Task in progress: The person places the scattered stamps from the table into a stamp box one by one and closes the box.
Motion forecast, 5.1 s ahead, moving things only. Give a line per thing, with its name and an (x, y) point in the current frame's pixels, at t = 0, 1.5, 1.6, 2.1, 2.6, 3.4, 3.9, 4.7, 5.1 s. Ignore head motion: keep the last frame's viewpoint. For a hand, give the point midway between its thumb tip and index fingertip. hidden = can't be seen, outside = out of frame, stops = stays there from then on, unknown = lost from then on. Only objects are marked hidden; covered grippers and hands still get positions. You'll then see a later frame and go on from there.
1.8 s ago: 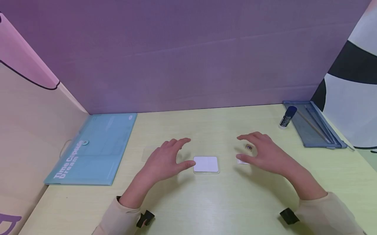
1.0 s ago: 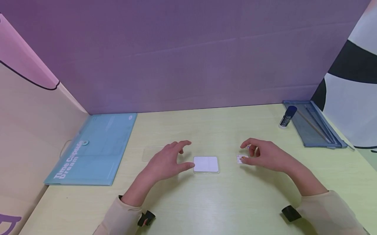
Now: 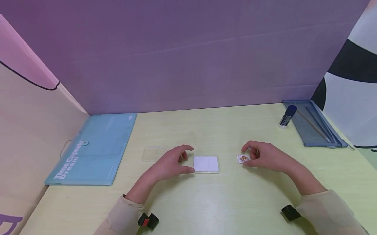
white stamp with orange picture: (244, 159) (243, 159) (244, 159) (244, 159) (244, 161) (243, 166) (243, 165) (240, 165) (238, 165)

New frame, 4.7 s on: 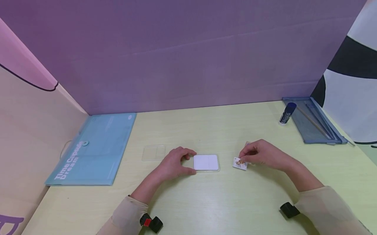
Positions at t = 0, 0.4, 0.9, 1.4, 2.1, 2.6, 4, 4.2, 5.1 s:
white stamp with orange picture: (240, 163) (238, 163) (234, 163) (230, 163) (225, 161) (218, 160) (205, 161) stops
right hand: (246, 158) (243, 157) (239, 158) (237, 157) (230, 155) (224, 155) (211, 156) (210, 156) (208, 156)

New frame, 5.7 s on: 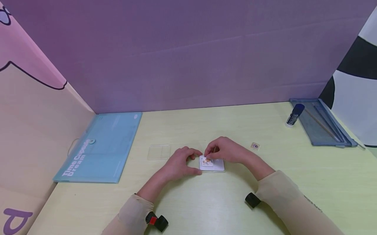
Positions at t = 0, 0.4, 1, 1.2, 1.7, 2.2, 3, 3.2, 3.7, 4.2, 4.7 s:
right hand: (214, 156) (213, 156) (215, 154) (217, 154) (221, 154) (226, 154) (235, 153) (236, 153) (240, 153) (247, 153) (252, 152)

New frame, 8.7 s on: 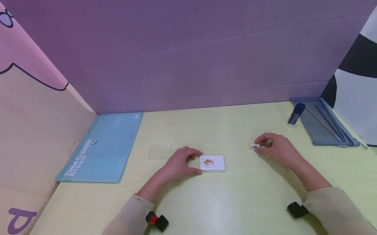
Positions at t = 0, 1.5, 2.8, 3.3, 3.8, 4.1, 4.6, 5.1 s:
small tan stamp: (255, 147) (253, 148) (243, 149) (238, 150) (233, 151) (230, 153) (226, 154) (223, 155)
right hand: (260, 146) (258, 144) (250, 145) (245, 146) (239, 148) (236, 149) (234, 150) (230, 152)

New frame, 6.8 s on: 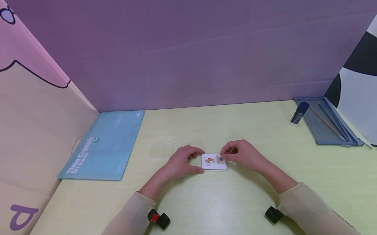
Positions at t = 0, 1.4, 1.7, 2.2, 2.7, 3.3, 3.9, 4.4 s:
right hand: (228, 155) (225, 152) (223, 150) (218, 148) (211, 147) (205, 148) (197, 148) (191, 149)

